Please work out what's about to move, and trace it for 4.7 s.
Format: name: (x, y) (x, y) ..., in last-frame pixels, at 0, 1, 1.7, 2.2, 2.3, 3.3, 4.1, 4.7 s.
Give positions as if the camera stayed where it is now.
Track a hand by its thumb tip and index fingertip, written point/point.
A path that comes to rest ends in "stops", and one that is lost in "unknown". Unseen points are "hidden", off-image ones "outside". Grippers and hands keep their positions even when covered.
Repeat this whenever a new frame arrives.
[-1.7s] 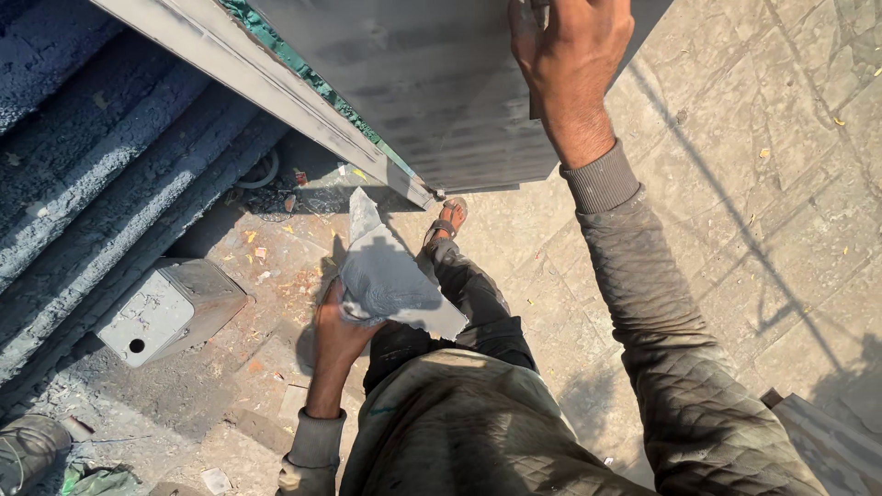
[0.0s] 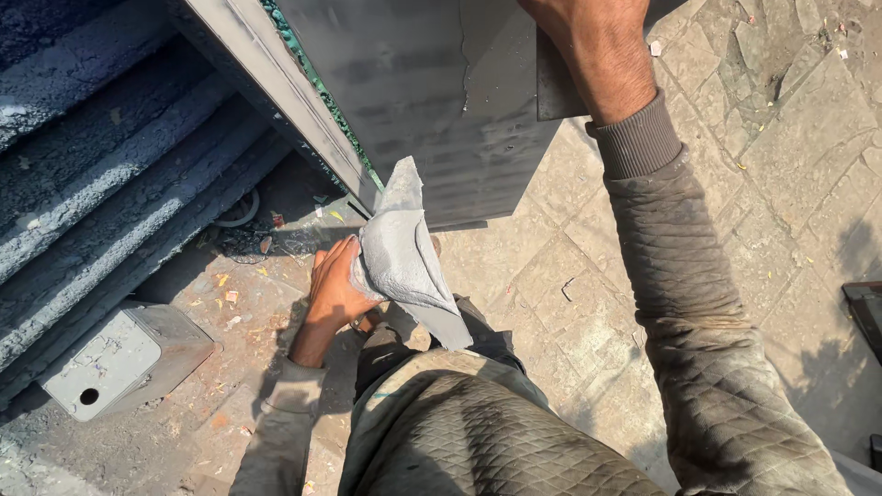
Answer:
wide triangular putty blade with grey filler: (405, 259) (421, 261) (394, 314) (374, 287) (386, 293) (442, 404) (315, 365) (358, 361)
T-shaped metal putty scraper: hidden (544, 227) (531, 314) (503, 408) (495, 414) (500, 345) (483, 353) (414, 374)
left hand: (390, 289)/(364, 241) (420, 296)/(404, 245) (376, 350)/(353, 301) (362, 333)/(329, 302) (373, 341)/(334, 300) (444, 366)/(441, 355) (311, 401)/(290, 343) (331, 400)/(304, 360)

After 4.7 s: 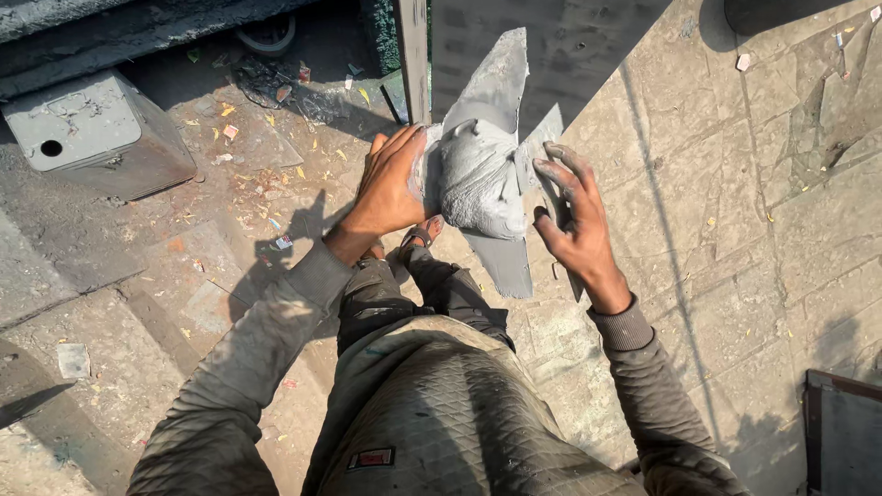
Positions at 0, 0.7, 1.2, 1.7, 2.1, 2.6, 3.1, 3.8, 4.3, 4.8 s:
wide triangular putty blade with grey filler: (484, 168) (420, 210) (409, 194) (420, 202) (419, 201) (401, 205) (399, 213) (418, 211) (393, 197) (404, 194)
T-shaped metal putty scraper: (550, 186) (466, 201) (440, 191) (477, 218) (507, 181) (499, 187) (493, 193) (444, 226) (498, 134) (526, 144)
left hand: (432, 203)/(434, 144) (405, 241)/(389, 202) (395, 203)/(378, 177) (405, 214)/(403, 188) (403, 216)/(399, 192) (392, 221)/(385, 197) (392, 225)/(389, 201) (398, 222)/(397, 199) (385, 211)/(376, 186) (390, 208)/(386, 179)
right hand: (544, 231)/(540, 181) (467, 223)/(473, 201) (442, 199)/(448, 176) (477, 235)/(479, 214) (494, 198)/(498, 180) (497, 98)/(495, 72) (485, 209)/(494, 189) (468, 248)/(445, 233) (508, 159)/(486, 143) (494, 58)/(466, 44)

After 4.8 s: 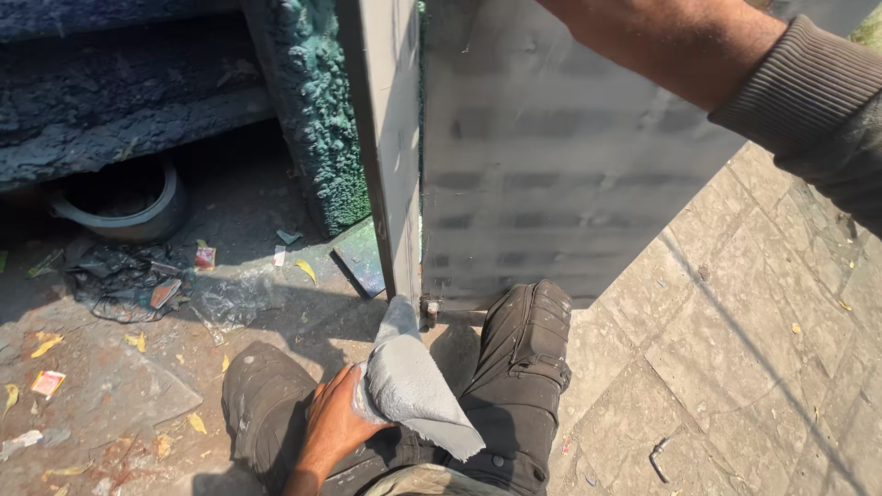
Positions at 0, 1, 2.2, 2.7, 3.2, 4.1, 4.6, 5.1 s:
wide triangular putty blade with grey filler: (409, 384) (456, 342) (293, 391) (375, 409) (378, 448) (454, 431) (354, 461) (258, 348)
T-shaped metal putty scraper: (724, 171) (804, 182) (507, 164) hidden hidden (541, 352) (444, 432) (389, 495)
left hand: (394, 425)/(365, 371) (446, 385)/(424, 335) (285, 435)/(245, 394) (365, 452)/(337, 406) (381, 465)/(362, 417) (406, 456)/(394, 385) (330, 400)/(342, 386) (174, 370)/(210, 320)
right hand: (577, 16)/(504, 5) (762, 214)/(805, 169) (535, 217)/(482, 204) unknown

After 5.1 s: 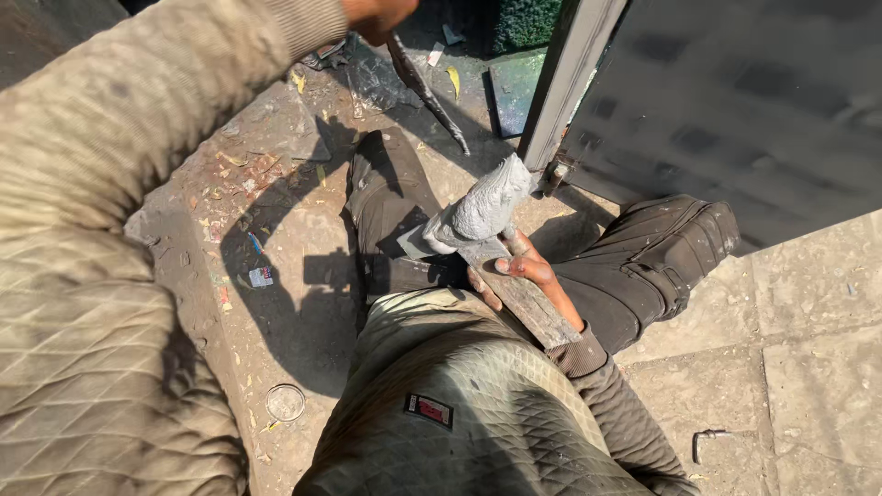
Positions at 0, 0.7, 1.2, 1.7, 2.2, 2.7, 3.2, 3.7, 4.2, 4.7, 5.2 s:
wide triangular putty blade with grey filler: (422, 88) (549, 196) (499, 198) (505, 255) (502, 283) (701, 220) (538, 205) (533, 233) (564, 218) (651, 235) (519, 131)
T-shaped metal putty scraper: (493, 255) (603, 207) outside outside outside (848, 207) outside outside outside (795, 255) outside
left hand: (353, 66)/(395, 37) (501, 202)/(513, 134) (457, 215)/(458, 160) (471, 270)/(475, 214) (487, 286)/(502, 235) (631, 248)/(663, 165) (498, 216)/(509, 163) (496, 241)/(517, 183) (545, 226)/(562, 179) (610, 248)/(642, 193) (487, 150)/(483, 90)
right hand: (499, 261)/(474, 213) (601, 244)/(603, 192) outside outside outside (796, 268)/(827, 209) outside outside outside (755, 268)/(800, 219) (868, 83)/(830, 15)

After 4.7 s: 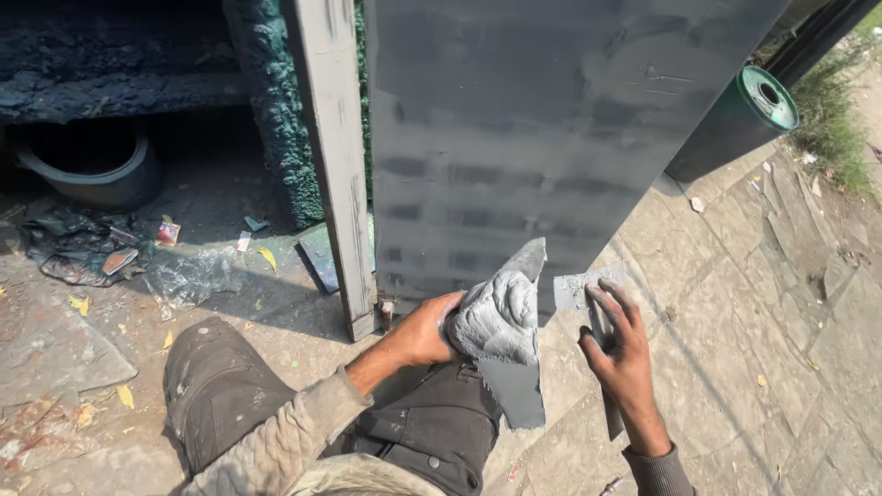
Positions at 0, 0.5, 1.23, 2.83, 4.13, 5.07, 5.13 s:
wide triangular putty blade with grey filler: (500, 328) (362, 279) (362, 346) (343, 362) (341, 334) (319, 269) (311, 267)
T-shaped metal putty scraper: (595, 310) (527, 137) outside (768, 66) (413, 62) (458, 292) (463, 298)
left hand: (473, 351)/(480, 297) (340, 302)/(323, 256) (339, 369)/(334, 314) (306, 403)/(297, 339) (319, 366)/(302, 321) (306, 304)/(271, 257) (299, 305)/(264, 263)
right hand: (579, 329)/(582, 283) (553, 193)/(509, 163) (575, 20)/outside (821, 49)/(770, 21) (480, 42)/(421, 11) (452, 314)/(457, 279) (456, 316)/(449, 291)

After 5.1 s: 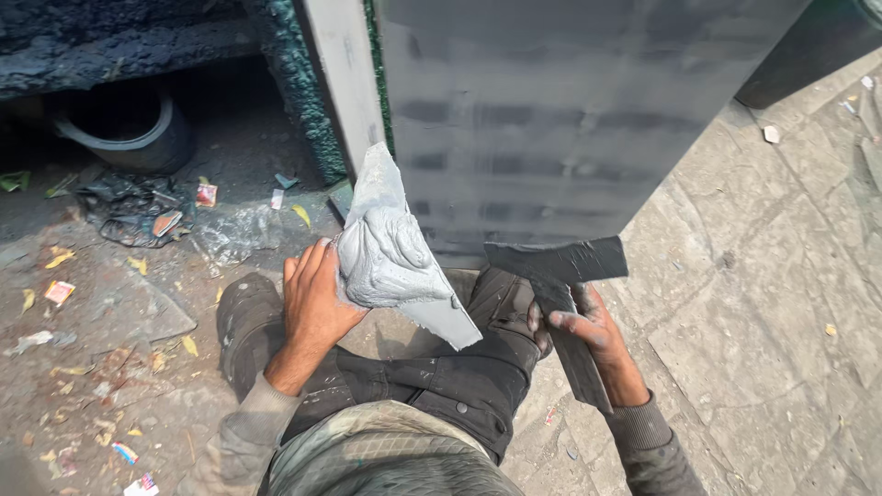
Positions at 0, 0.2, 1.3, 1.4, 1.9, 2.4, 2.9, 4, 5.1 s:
wide triangular putty blade with grey filler: (390, 255) (381, 251) (311, 292) (310, 294) (290, 278) (302, 286) (265, 334) (226, 324) (341, 277)
T-shaped metal putty scraper: (561, 292) (466, 320) (453, 132) (452, 109) (440, 306) (432, 379) (391, 319) (413, 347) (476, 339)
left hand: (380, 297)/(341, 252) (376, 290)/(322, 246) (304, 334)/(268, 289) (298, 331)/(260, 283) (292, 322)/(253, 274) (304, 329)/(255, 290) (231, 316)/(244, 285) (212, 360)/(225, 297) (312, 306)/(307, 251)
right hand: (555, 315)/(542, 282) (495, 356)/(476, 318) unknown

